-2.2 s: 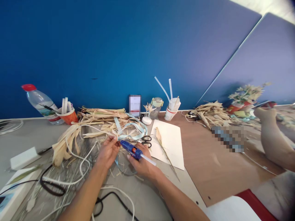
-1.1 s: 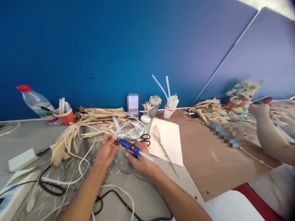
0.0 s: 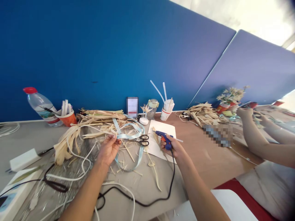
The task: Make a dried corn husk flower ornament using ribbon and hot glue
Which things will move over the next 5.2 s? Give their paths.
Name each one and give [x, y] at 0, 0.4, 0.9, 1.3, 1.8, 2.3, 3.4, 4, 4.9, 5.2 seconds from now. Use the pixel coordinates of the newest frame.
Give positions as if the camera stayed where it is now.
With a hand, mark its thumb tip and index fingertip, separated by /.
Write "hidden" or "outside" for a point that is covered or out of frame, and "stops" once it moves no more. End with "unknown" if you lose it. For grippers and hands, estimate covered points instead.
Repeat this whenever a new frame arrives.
corn husk flower: [115, 135] [114, 134] [119, 133] [121, 133] [121, 136] stops
left hand: [118, 136]/[114, 136] [117, 135]/[113, 136] [120, 137]/[116, 136] [122, 137]/[118, 137] [123, 137]/[119, 137] [124, 137]/[120, 136] [124, 140]/[125, 140] [125, 140]/[126, 141] [126, 141]/[126, 141] [124, 139]/[125, 140]
right hand: [165, 134]/[164, 137] [169, 141]/[167, 143] [126, 137]/[122, 135] [123, 138]/[124, 142] [124, 143]/[121, 144] [123, 143]/[120, 143] [123, 145]/[127, 144] stops

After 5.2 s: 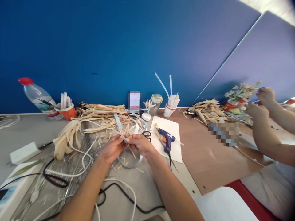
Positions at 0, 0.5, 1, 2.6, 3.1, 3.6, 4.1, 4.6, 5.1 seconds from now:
blue hot glue gun: [167, 138] [167, 138] [167, 138] hidden [165, 136] [178, 132] [154, 138] [145, 143] [143, 146]
light blue ribbon: [137, 128] [138, 129] [139, 128] [139, 137] [138, 137] [138, 137] [138, 139] [139, 129] [139, 129]

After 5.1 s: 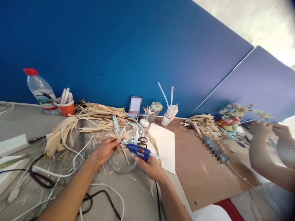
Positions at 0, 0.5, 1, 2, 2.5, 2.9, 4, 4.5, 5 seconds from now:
blue hot glue gun: [139, 152] [139, 151] [139, 150] [139, 151] [140, 151] [165, 144] [165, 147] stops
left hand: [123, 141]/[123, 140] [123, 141]/[124, 140] [124, 141]/[124, 140] [125, 141]/[125, 140] [123, 140]/[124, 139] [122, 139]/[123, 138] [126, 147]/[128, 148] stops
right hand: [137, 157]/[135, 157] [136, 157]/[134, 157] [136, 156]/[134, 157] [135, 156]/[133, 154] [137, 155]/[135, 155] [164, 142]/[161, 147] [126, 148]/[122, 151] [128, 145]/[131, 152] [129, 153]/[127, 153]

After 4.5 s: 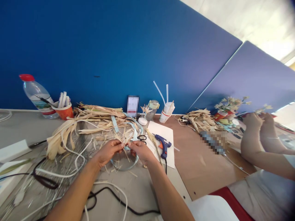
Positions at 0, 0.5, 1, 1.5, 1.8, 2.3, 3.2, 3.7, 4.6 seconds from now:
right hand: [127, 143]/[131, 150] [129, 151]/[127, 151] [129, 145]/[131, 151] unknown

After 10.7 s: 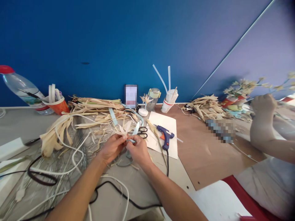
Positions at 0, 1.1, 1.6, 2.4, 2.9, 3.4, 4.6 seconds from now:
right hand: [128, 142]/[126, 142] [127, 140]/[129, 143] [125, 142]/[127, 143] [127, 137]/[128, 140] [125, 141]/[128, 143] [127, 136]/[127, 141] [123, 145]/[125, 145]

